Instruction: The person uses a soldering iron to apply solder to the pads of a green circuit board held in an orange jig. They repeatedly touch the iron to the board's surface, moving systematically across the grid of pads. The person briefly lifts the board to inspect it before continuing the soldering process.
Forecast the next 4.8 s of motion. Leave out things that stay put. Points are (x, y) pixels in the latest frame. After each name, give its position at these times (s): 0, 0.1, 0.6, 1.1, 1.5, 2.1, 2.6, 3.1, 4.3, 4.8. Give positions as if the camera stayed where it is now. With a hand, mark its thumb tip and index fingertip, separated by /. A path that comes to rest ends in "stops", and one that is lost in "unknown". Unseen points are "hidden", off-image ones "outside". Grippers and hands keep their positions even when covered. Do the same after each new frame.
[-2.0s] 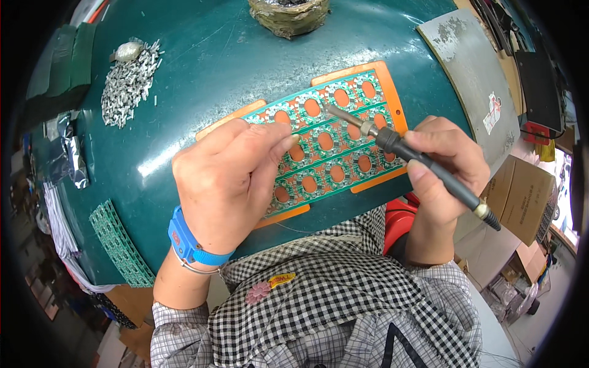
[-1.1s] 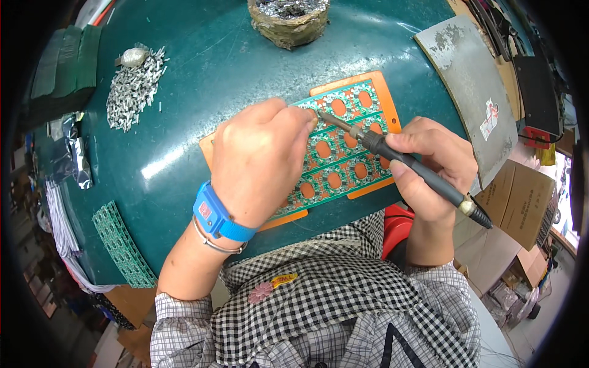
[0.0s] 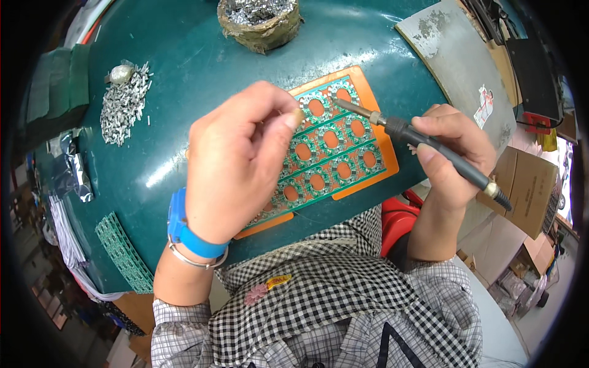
soldering iron with dark handle: (423, 143) (420, 142) (412, 141) (432, 142) (424, 143) (437, 131) (439, 136) (442, 166) (426, 178) (425, 178)
thin solder wire: (300, 110) (305, 107) (310, 106) (326, 112) (334, 110) (335, 96) (345, 105) (348, 129) (341, 144) (316, 145)
left hand: (289, 114)/(283, 117) (293, 111)/(290, 110) (298, 110)/(296, 106) (314, 116)/(314, 111) (323, 115)/(324, 111) (326, 97)/(321, 95) (333, 107)/(328, 106) (336, 132)/(335, 128) (327, 148)/(328, 146) (307, 149)/(303, 149)
right hand: (423, 153)/(418, 123) (419, 151)/(412, 122) (406, 147)/(401, 121) (432, 152)/(428, 123) (420, 151)/(414, 125) (434, 137)/(428, 110) (436, 145)/(431, 117) (439, 178)/(438, 150) (423, 187)/(422, 163) (427, 190)/(427, 162)

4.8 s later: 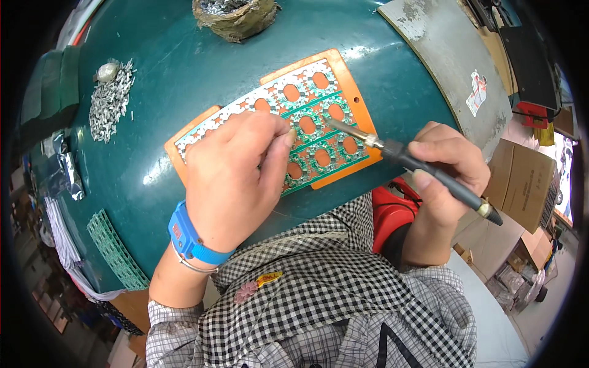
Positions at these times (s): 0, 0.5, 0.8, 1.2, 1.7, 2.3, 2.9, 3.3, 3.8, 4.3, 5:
soldering iron with dark handle: (414, 165) (403, 167) (407, 167) (389, 176) (388, 178) (374, 175) (364, 185) (362, 193) (348, 187) (350, 191) (329, 204)
thin solder wire: (294, 131) (309, 134) (289, 143) (297, 142) (267, 151) (276, 142) (265, 154) (269, 162) (249, 154) (255, 173) (243, 168)
left hand: (285, 135)/(280, 135) (295, 140)/(295, 134) (275, 151)/(278, 146) (285, 149)/(283, 144) (258, 157)/(254, 157) (265, 149)/(263, 146) (253, 159)/(253, 152) (256, 168)/(254, 164) (239, 159)/(234, 159) (240, 175)/(240, 174) (236, 172)/(233, 171)
right hand: (418, 177)/(416, 146) (403, 178)/(401, 148) (410, 181)/(409, 151) (388, 185)/(385, 160) (391, 189)/(391, 157) (373, 183)/(368, 157) (364, 193)/(358, 170) (362, 201)/(358, 176) (345, 195)/(339, 172) (348, 200)/(343, 175) (329, 212)/(320, 188)

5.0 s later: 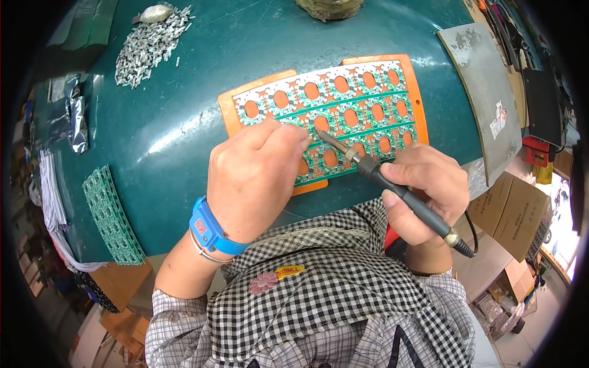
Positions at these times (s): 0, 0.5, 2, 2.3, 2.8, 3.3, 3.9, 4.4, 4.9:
soldering iron with dark handle: (394, 186) (463, 62) (379, 183) (380, 189) (365, 194) (372, 194) (351, 191) (349, 194) (338, 198)
thin solder wire: (309, 138) (250, 143) (286, 138) (293, 145) (280, 149) (249, 155) (260, 147) (266, 149) (252, 155)
left hand: (298, 142)/(299, 138) (243, 146)/(235, 140) (277, 143)/(275, 137) (281, 148)/(282, 143) (270, 152)/(270, 145) (247, 161)/(240, 160) (252, 150)/(248, 152) (254, 153)/(254, 152) (241, 159)/(239, 157)
right hand: (390, 195)/(390, 169) (441, 59)/(450, 31) (373, 194)/(374, 167) (374, 197)/(376, 169) (360, 203)/(360, 180) (371, 208)/(377, 180) (344, 200)/(343, 174) (346, 201)/(344, 176) (334, 207)/(330, 183)

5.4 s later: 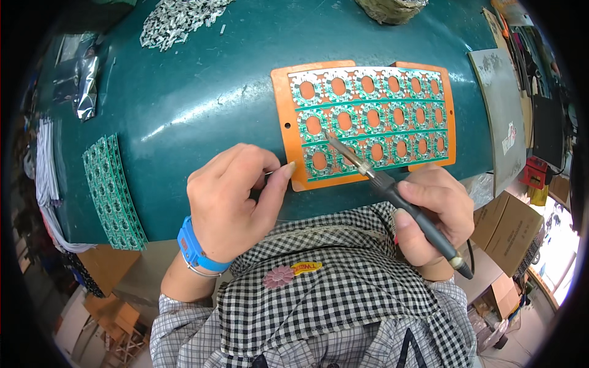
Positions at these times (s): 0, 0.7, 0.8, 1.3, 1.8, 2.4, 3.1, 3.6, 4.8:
soldering iron with dark handle: (399, 199) (381, 229) (387, 226) (400, 213) (412, 218) (416, 220) (420, 209) (431, 212) (442, 207)
thin solder wire: (289, 165) (305, 177) (300, 182) (312, 164) (325, 179) (335, 183) (347, 159) (363, 165) (373, 159)
left hand: (277, 164)/(277, 163) (289, 177)/(291, 178) (285, 182)/(287, 184) (299, 167)/(300, 168) (310, 179)/(314, 177) (321, 182)/(321, 184) (334, 162)/(337, 162) (347, 166)/(354, 163) (359, 161)/(364, 158)
right hand: (393, 211)/(401, 187) (376, 234)/(380, 215) (383, 233)/(388, 214) (394, 220)/(397, 198) (406, 229)/(412, 207) (409, 228)/(417, 207) (415, 218)/(421, 198) (425, 221)/(433, 200) (435, 216)/(444, 194)

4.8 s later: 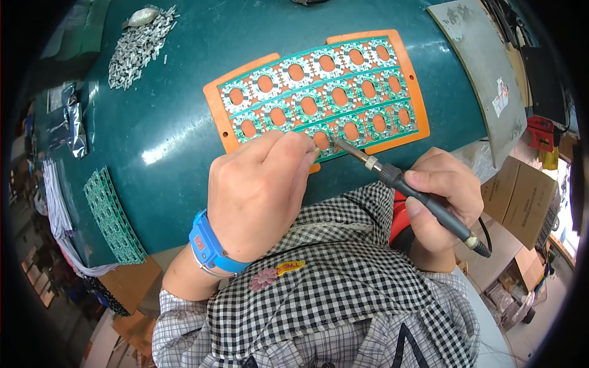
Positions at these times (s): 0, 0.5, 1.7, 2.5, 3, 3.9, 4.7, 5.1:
soldering iron with dark handle: (412, 190) (407, 189) (420, 192) (453, 68) (478, 133) (434, 180) (444, 184) (444, 187)
thin solder wire: (317, 150) (319, 143) (303, 163) (281, 200) (334, 159) (345, 141) (365, 140) (370, 145)
left hand: (303, 154)/(304, 151) (310, 148)/(312, 144) (294, 167)/(291, 165) (256, 193)/(248, 193) (315, 157)/(315, 158) (328, 142)/(333, 141) (348, 140)/(356, 136) (353, 144)/(359, 139)
right hand: (407, 201)/(410, 175) (402, 200)/(404, 176) (418, 204)/(425, 177) (438, 76)/(443, 41) (474, 135)/(478, 104) (428, 190)/(432, 165) (439, 192)/(444, 168) (438, 197)/(445, 172)

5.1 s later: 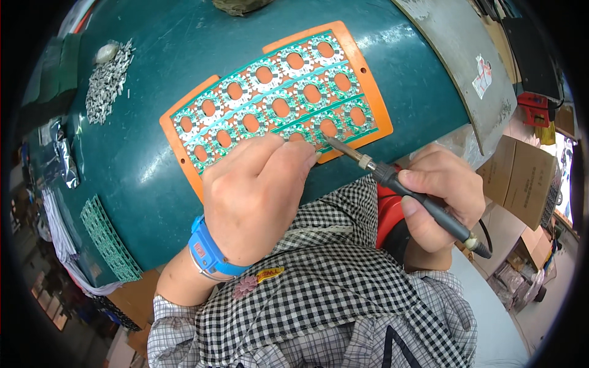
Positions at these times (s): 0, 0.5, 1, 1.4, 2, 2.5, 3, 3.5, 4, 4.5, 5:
soldering iron with dark handle: (409, 190) (420, 171) (420, 171) (430, 174) (433, 169) (451, 163) (445, 159) (443, 158) (458, 156) (460, 83) outside
thin solder wire: (318, 154) (322, 133) (321, 134) (330, 147) (341, 131) (347, 130) (360, 116) (359, 115) (361, 125) (292, 178) (269, 171)
left hand: (301, 155)/(304, 150) (311, 138)/(307, 136) (309, 141)/(308, 140) (315, 149)/(316, 146) (325, 137)/(326, 134) (328, 133)/(328, 135) (343, 121)/(342, 117) (343, 118)/(341, 115) (333, 130)/(347, 122) (273, 179)/(267, 179) (251, 173)/(242, 164)
right hand: (404, 201)/(407, 174) (419, 185)/(419, 154) (418, 183)/(420, 155) (431, 188)/(433, 158) (432, 180)/(433, 153) (456, 177)/(457, 150) (444, 170)/(444, 142) (442, 169)/(441, 142) (463, 170)/(462, 142) (455, 96)/(458, 65) outside

